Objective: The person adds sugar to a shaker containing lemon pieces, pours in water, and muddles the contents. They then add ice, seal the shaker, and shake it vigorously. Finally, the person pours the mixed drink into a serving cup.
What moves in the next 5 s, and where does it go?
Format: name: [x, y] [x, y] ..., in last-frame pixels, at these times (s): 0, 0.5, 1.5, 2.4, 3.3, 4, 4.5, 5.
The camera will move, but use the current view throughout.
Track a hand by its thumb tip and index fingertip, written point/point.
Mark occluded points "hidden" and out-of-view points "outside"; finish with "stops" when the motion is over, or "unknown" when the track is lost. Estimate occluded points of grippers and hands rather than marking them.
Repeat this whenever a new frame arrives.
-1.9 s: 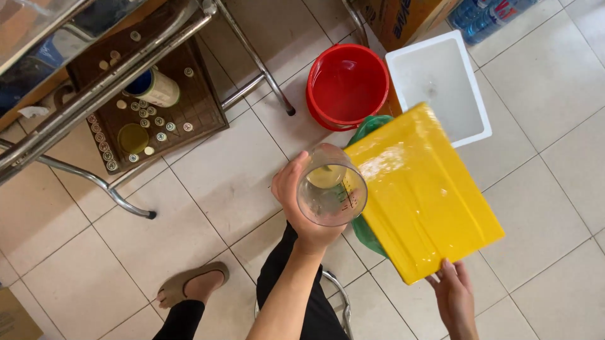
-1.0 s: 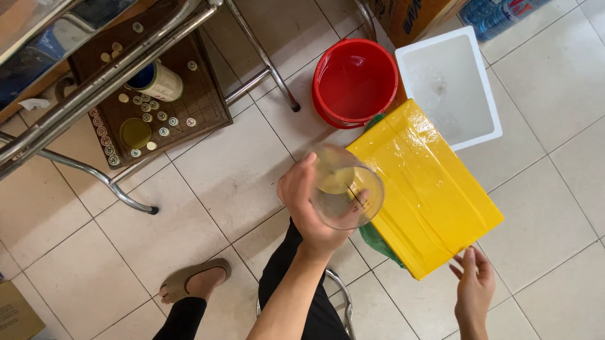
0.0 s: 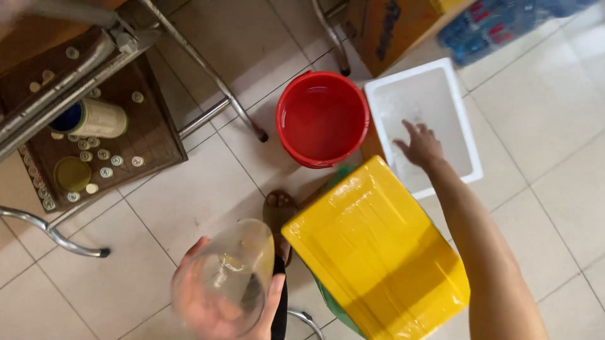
clear plastic shaker body: [230, 276] [258, 273] [275, 287] [278, 248] [289, 250] [288, 250] [282, 250] [280, 261]
clear plastic scoop cup: hidden hidden hidden [430, 152] [336, 256] [335, 243] [331, 248] [430, 140]
left hand: [285, 279]/[194, 258] [266, 297]/[230, 256] [221, 286]/[243, 265] [317, 256]/[241, 225] [321, 266]/[254, 228] [320, 268]/[253, 227] [315, 267]/[249, 229] [312, 271]/[244, 237]
right hand: [395, 142]/[404, 124] [390, 159]/[402, 132] [386, 160]/[387, 167] [410, 171]/[435, 135] [359, 267]/[322, 219] [356, 270]/[306, 218] [352, 264]/[296, 223] [429, 176]/[438, 128]

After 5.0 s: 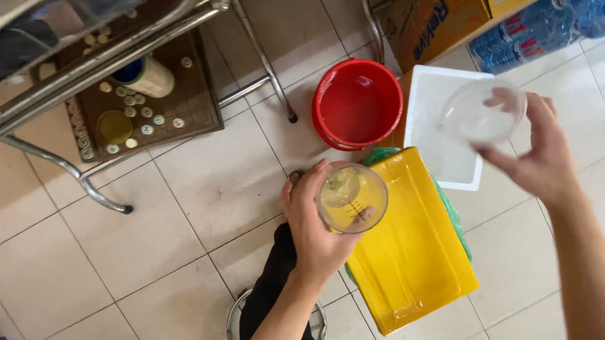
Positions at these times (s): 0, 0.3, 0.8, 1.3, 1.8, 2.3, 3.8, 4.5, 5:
clear plastic shaker body: [350, 195] [351, 183] [369, 174] [369, 173] [384, 179] [390, 184] [349, 188] [327, 181] [346, 173]
yellow foam box lid: [408, 242] [408, 242] [408, 242] [408, 242] [408, 242] [408, 242] [397, 246] [513, 135] [469, 119]
clear plastic scoop cup: [480, 115] [454, 142] [439, 148] [425, 153] [476, 128] [445, 173] hidden hidden hidden
left hand: [374, 209]/[324, 170] [368, 208]/[316, 166] [385, 204]/[330, 165] [386, 201]/[334, 163] [396, 203]/[351, 160] [410, 205]/[362, 163] [373, 202]/[318, 166] [358, 201]/[298, 164] [377, 198]/[322, 160]
right hand: [474, 148]/[489, 106] [443, 157]/[459, 134] [405, 158]/[409, 153] [422, 155]/[426, 137] [468, 147]/[487, 115] [455, 189]/[444, 158] [425, 224]/[439, 211] [566, 128]/[558, 135] [513, 104]/[514, 121]

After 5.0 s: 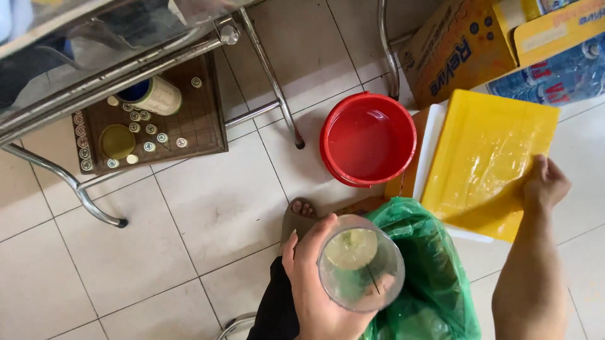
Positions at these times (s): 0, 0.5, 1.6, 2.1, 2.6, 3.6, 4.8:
yellow foam box lid: [490, 165] [470, 182] [401, 159] stops
right hand: [540, 156]/[540, 175] [521, 174]/[517, 180] unknown

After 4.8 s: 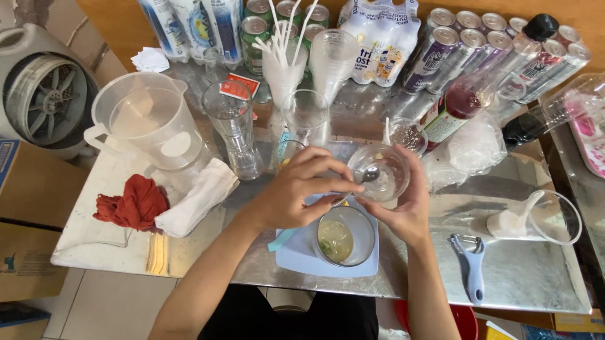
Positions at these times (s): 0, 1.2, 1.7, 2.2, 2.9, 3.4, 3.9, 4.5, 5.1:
clear domed shaker lid: [378, 174] [423, 212] outside outside [497, 339] [476, 307] [421, 222] [361, 225] [361, 223]
metal spoon: [357, 185] [304, 190] [288, 180] [273, 172] [288, 177] [300, 181] [302, 178] stops
left hand: [337, 193]/[360, 188] [315, 201]/[318, 185] [294, 201]/[286, 184] [265, 193]/[260, 195] [291, 198]/[282, 185] [290, 205]/[287, 190] [323, 237]/[312, 195] [365, 270]/[341, 196] [376, 262]/[362, 177]
right hand: [359, 199]/[402, 144] [404, 240]/[463, 188] outside [478, 336]/outside [506, 325]/[488, 325] unknown

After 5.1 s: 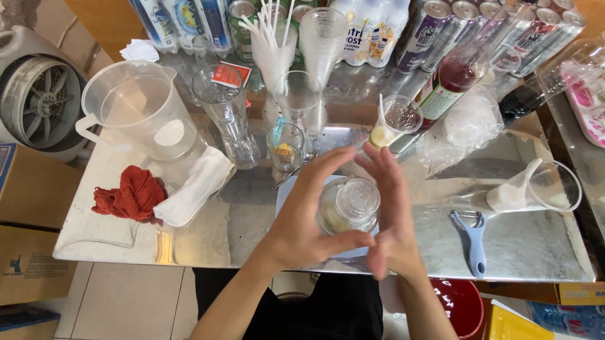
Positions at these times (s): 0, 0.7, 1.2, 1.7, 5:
clear plastic shaker body: [338, 213] [351, 218] [352, 216] [351, 212] [351, 217]
clear domed shaker lid: [353, 202] [355, 203] [347, 187] [346, 192] [352, 204]
left hand: [369, 239]/[352, 156] [385, 231]/[378, 188] [374, 191]/[366, 158] [372, 194]/[361, 166] [407, 202]/[405, 175]
right hand: [381, 272]/[384, 151] [332, 236]/[348, 178] [329, 242]/[345, 173] [331, 242]/[343, 176] [302, 335]/[330, 250]

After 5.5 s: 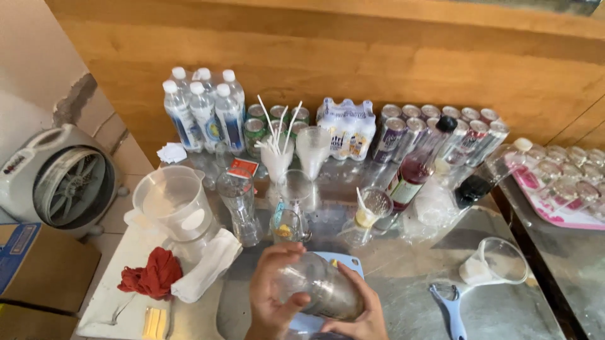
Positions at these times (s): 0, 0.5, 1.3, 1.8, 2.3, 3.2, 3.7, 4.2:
clear plastic shaker body: [331, 293] [340, 261] [300, 229] [244, 202] [312, 221] [357, 229] [416, 223] [410, 258]
clear domed shaker lid: [293, 280] [279, 236] [222, 219] [164, 225] [245, 200] [329, 282] [418, 268] [410, 309]
left hand: [305, 297]/[298, 259] [325, 265]/[266, 217] [234, 224]/[158, 240] [215, 205]/[135, 239] [304, 233]/[228, 188] [320, 310]/[342, 295] [302, 326]/[260, 263] outside/[248, 301]
right hand: [322, 331]/[337, 264] [396, 306]/[371, 234] [413, 267]/[369, 210] [410, 268]/[364, 211] [354, 247]/[339, 202] [388, 233]/[358, 229] [459, 231]/[406, 200] [456, 254]/[399, 225]

